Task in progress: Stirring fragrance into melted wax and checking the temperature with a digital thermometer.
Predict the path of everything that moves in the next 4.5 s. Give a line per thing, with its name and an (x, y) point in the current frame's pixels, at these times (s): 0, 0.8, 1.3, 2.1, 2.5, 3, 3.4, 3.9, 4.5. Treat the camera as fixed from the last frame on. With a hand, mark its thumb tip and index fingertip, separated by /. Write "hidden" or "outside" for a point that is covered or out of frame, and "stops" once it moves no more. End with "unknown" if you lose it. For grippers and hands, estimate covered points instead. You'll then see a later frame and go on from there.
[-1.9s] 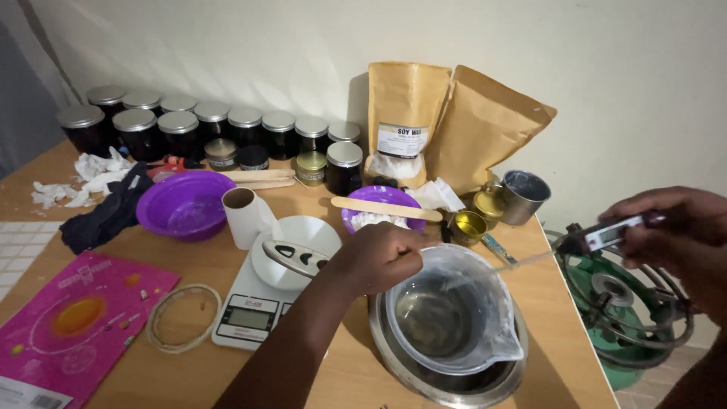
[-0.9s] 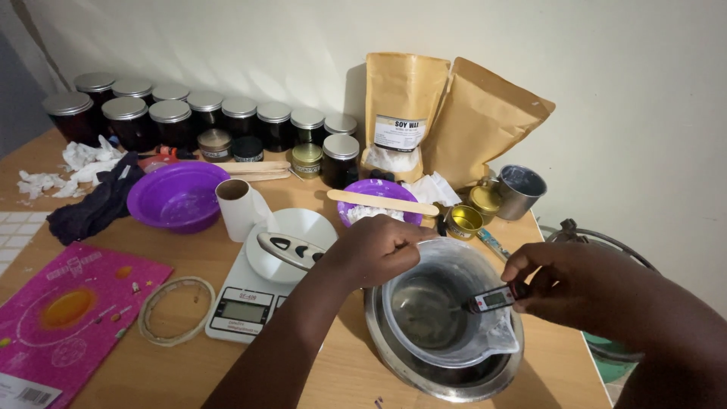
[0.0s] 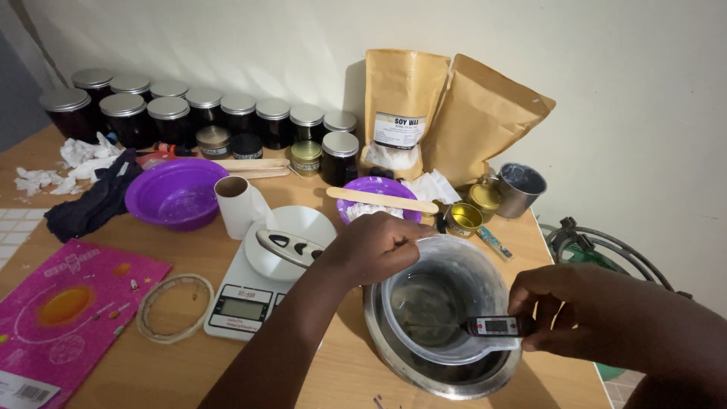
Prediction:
digital probe thermometer: (485, 327) (477, 287) (469, 279) (466, 277) (465, 276) (465, 275) (467, 274) stops
right hand: (522, 344)/(516, 331) (511, 276)/(485, 265) (494, 267)/(472, 250) (484, 258)/(468, 247) (485, 255)/(467, 243) (490, 255)/(467, 241) (489, 252)/(467, 240) (491, 250)/(468, 235) (490, 250)/(466, 233)

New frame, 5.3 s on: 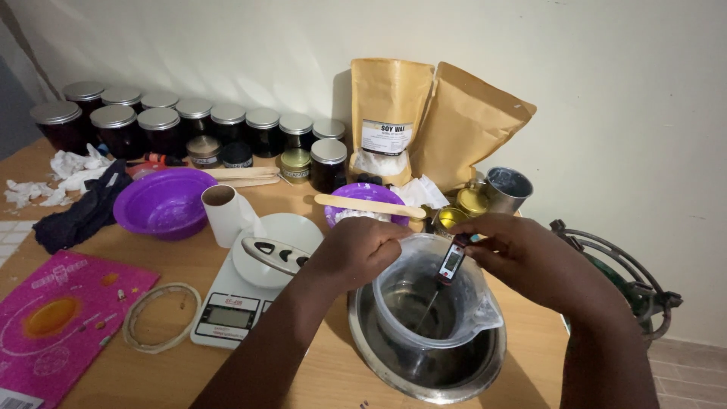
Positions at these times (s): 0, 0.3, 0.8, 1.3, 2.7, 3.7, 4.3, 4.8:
digital probe thermometer: (448, 270) (447, 270) (448, 276) (447, 274) (447, 282) stops
clear plastic measuring jug: (433, 292) (432, 293) (432, 296) (432, 297) (429, 301) (426, 308) stops
left hand: (394, 243)/(411, 232) (393, 244)/(412, 232) (392, 247)/(413, 244) (394, 246)/(412, 235) (394, 249)/(416, 237) (391, 254)/(417, 244) (390, 255)/(418, 243) (387, 255)/(419, 252)
right hand: (469, 253)/(446, 233) (469, 254)/(446, 235) (468, 256)/(445, 244) (465, 253)/(445, 241) (468, 267)/(448, 255) (461, 268)/(442, 259) (476, 261)/(448, 253) (472, 259)/(447, 252)

